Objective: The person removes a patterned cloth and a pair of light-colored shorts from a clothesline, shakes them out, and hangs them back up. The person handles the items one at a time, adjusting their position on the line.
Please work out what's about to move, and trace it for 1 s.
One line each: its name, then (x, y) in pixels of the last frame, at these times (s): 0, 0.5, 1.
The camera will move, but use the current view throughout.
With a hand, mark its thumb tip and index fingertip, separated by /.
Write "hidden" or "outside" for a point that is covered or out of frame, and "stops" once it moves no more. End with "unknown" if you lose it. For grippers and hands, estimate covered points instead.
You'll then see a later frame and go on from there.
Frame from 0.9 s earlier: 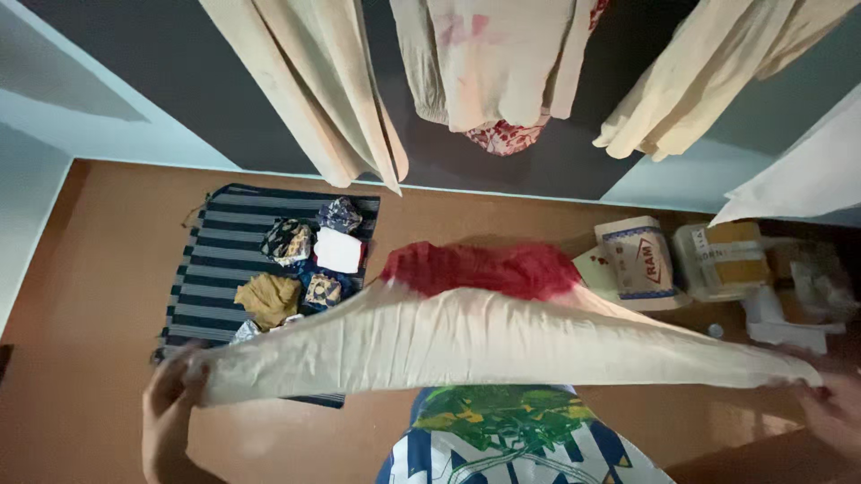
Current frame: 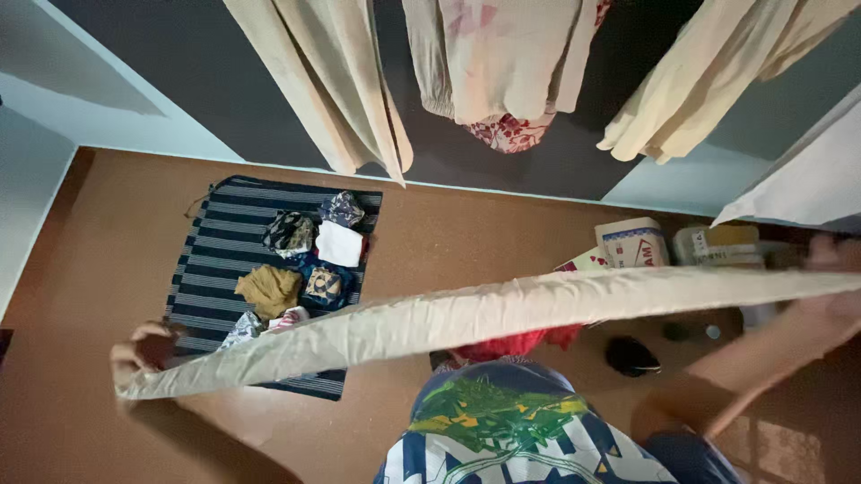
cream and red cloth: (478, 316) (458, 253) (474, 213)
left hand: (183, 320)/(184, 313) (361, 231)/(356, 235) (475, 230)/(467, 240)
right hand: (790, 237)/(793, 237) (587, 212)/(583, 206) (488, 248)/(481, 237)

